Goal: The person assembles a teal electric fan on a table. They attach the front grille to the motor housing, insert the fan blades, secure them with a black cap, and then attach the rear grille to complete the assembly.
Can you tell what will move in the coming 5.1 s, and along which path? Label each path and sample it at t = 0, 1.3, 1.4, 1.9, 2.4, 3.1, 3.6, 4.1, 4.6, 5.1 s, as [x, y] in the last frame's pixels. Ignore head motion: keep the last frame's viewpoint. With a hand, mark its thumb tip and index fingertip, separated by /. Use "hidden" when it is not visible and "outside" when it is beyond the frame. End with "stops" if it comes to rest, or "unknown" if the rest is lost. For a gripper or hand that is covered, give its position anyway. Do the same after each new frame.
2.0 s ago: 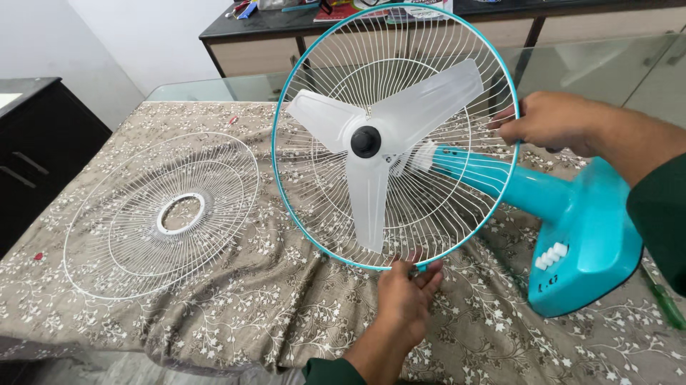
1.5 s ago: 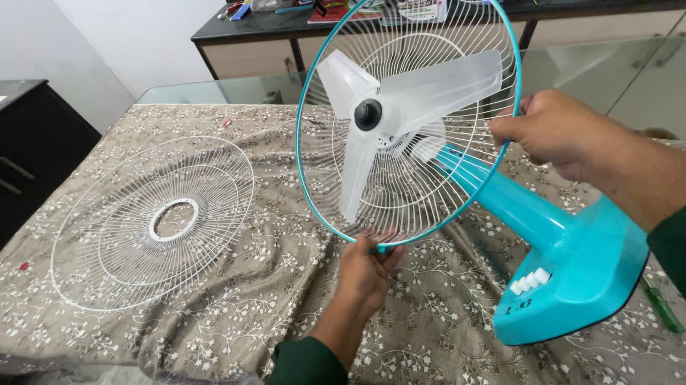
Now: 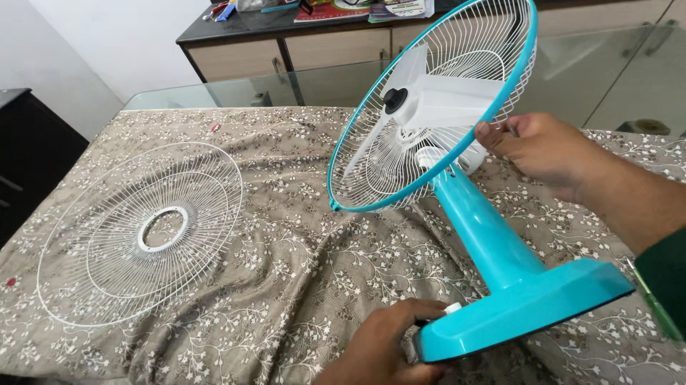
teal table fan: [450, 176] [390, 183] [381, 181] [392, 162] [399, 171] [419, 174] [415, 175] [416, 191] [413, 184] [412, 176]
white wing knob screw: hidden hidden [525, 118] [512, 115] [495, 110] [537, 192] hidden hidden hidden hidden
left hand: [447, 374]/[444, 310] [216, 248]/[211, 239] [215, 247]/[195, 236] [397, 173]/[384, 118] [379, 133]/[383, 134] [385, 142]/[393, 147] [295, 260]/[232, 243] [311, 258]/[305, 264] [306, 230]/[298, 232] [304, 221]/[296, 224]
right hand: [480, 127]/[483, 148] [516, 93]/[511, 121] [538, 67]/[527, 99] [505, 48]/[437, 46] [547, 49]/[497, 81] [565, 153]/[547, 168] [554, 222]/[578, 230] [540, 214]/[573, 211] [530, 202]/[565, 194] [538, 191]/[559, 181]

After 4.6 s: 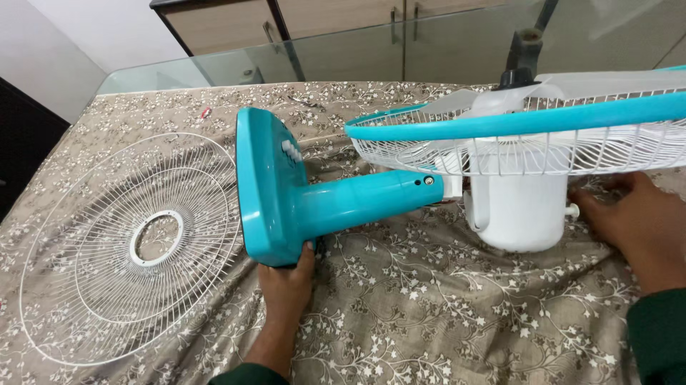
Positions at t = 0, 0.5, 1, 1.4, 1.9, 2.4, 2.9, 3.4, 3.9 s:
teal table fan: [437, 186] [436, 176] [440, 178] [426, 182] [421, 189] [421, 189] [416, 188] [407, 183] [409, 185]
white wing knob screw: hidden hidden hidden [502, 217] [457, 264] [421, 309] [434, 196] [409, 178] [411, 177]
left hand: [310, 245]/[302, 246] [307, 235]/[298, 237] [314, 262]/[289, 249] [298, 253]/[276, 238] [339, 303]/[308, 281] [404, 291]/[404, 290] [387, 224]/[372, 184] [393, 221]/[385, 165] [395, 220]/[388, 160]
right hand: [576, 199]/[620, 190] [587, 188]/[615, 174] [503, 209]/[513, 199] [494, 235]/[502, 202] [433, 276]/[441, 259] [411, 325]/[424, 284] [434, 210]/[445, 194] [416, 188]/[420, 177] [412, 193]/[421, 181]

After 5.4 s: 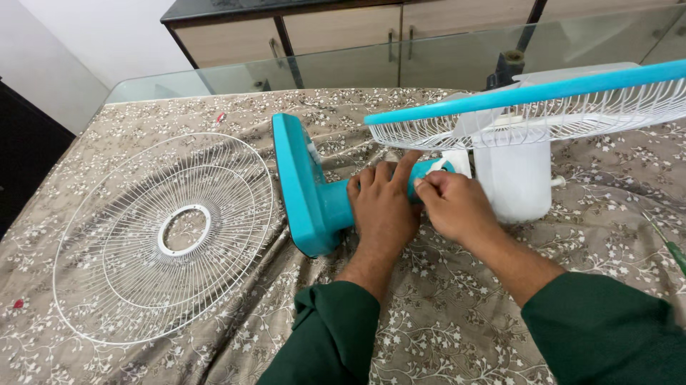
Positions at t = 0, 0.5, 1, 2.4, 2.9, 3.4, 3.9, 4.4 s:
teal table fan: [429, 171] [425, 173] [423, 176] [421, 174] [419, 179] stops
right hand: [418, 180]/[420, 187] [420, 182]/[432, 195] [431, 172]/[451, 179] [435, 202]/[427, 176] [439, 201]/[430, 169] [441, 196]/[441, 169] [443, 196]/[442, 176] [440, 198]/[433, 178]

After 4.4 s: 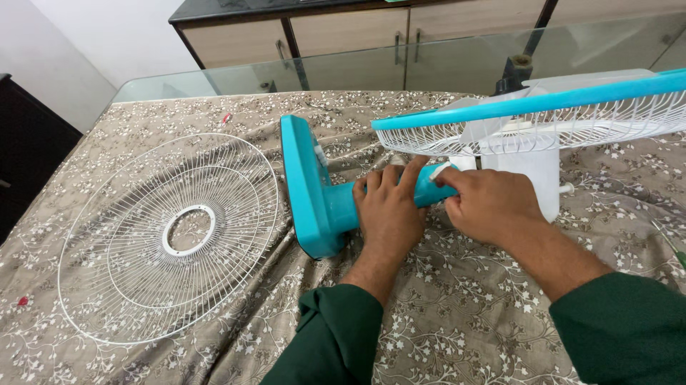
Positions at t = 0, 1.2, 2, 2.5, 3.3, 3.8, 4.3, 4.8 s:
teal table fan: [429, 182] [431, 183] [454, 177] [452, 176] [444, 181] [451, 182] [489, 193] [523, 206]
white wing knob screw: [441, 171] [444, 169] [440, 172] [440, 172] [440, 172] [441, 172] [488, 190] [542, 219]
left hand: [423, 210]/[422, 157] [422, 209]/[424, 160] [428, 210]/[412, 159] [383, 238]/[349, 218] [339, 248]/[326, 239] [315, 265]/[320, 235] [282, 276]/[306, 236] [276, 266]/[309, 239]
right hand: [450, 200]/[443, 178] [445, 177]/[451, 165] [444, 262]/[449, 224] [444, 276]/[449, 240] [417, 223]/[422, 219] [404, 174]/[409, 172] [466, 203]/[450, 202] [534, 233]/[498, 244]

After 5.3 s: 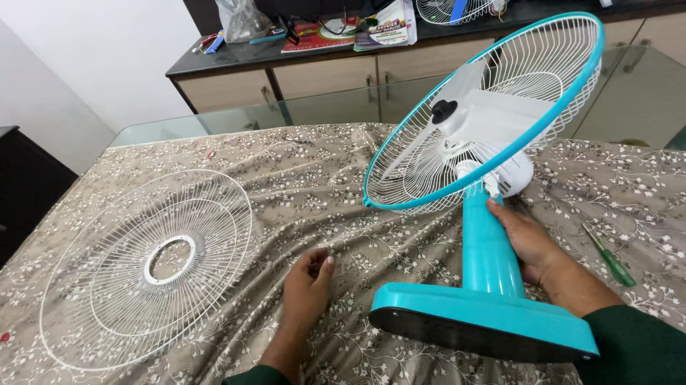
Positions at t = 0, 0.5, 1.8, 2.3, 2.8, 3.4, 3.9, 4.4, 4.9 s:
teal table fan: [480, 192] [480, 172] [488, 171] [455, 181] [419, 214] [414, 215] [417, 214] [422, 218] [422, 199]
white wing knob screw: [492, 186] [491, 160] [500, 162] [467, 173] [423, 207] [423, 205] [425, 203] [429, 206] [428, 184]
left hand: [332, 259]/[329, 254] [374, 247]/[354, 220] [394, 184]/[398, 181] [364, 231]/[354, 213] [345, 301]/[328, 277] [349, 297]/[342, 285] [267, 286]/[274, 282] [307, 291]/[291, 277] [318, 296]/[303, 284]
right hand: [492, 203]/[479, 214] [489, 174]/[475, 191] [583, 276]/[562, 265] [623, 281]/[584, 266] [606, 246]/[563, 241] [612, 219]/[562, 229] [625, 314]/[604, 287] [518, 341]/[549, 288] [557, 307]/[593, 272]

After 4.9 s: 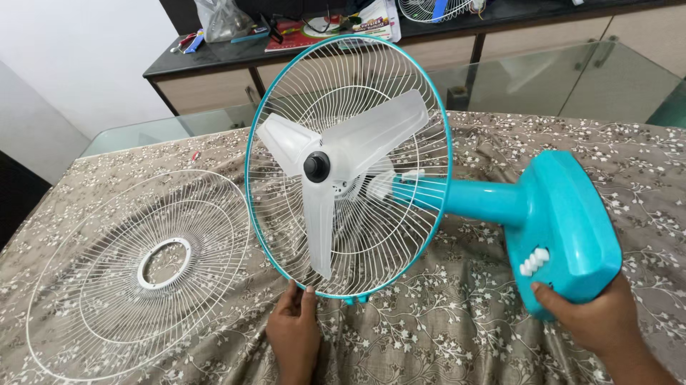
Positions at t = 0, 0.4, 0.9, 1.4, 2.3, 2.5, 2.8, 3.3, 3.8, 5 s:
teal table fan: [407, 190] [411, 181] [408, 182] [414, 183] [426, 170] [425, 163] [426, 163] [428, 165] [425, 164] [369, 188]
white wing knob screw: [413, 175] [416, 166] [415, 170] [421, 171] [429, 158] [427, 147] [424, 145] [429, 149] [428, 148] [389, 166]
left hand: [309, 290]/[293, 280] [313, 290]/[304, 283] [298, 278]/[273, 271] [273, 221]/[272, 223] [251, 229]/[262, 226] [257, 244]/[269, 243] [263, 262]/[273, 259] [275, 266]/[281, 262] [296, 260]/[287, 253] [135, 381]/[153, 368]
right hand: [538, 287]/[570, 252] [554, 228]/[586, 206] [549, 235]/[572, 228] [547, 245]/[557, 245] [543, 257]/[562, 265] [529, 260]/[552, 262] [528, 252]/[553, 252] [540, 245]/[570, 239] [543, 238]/[575, 232] [291, 356]/[290, 311]

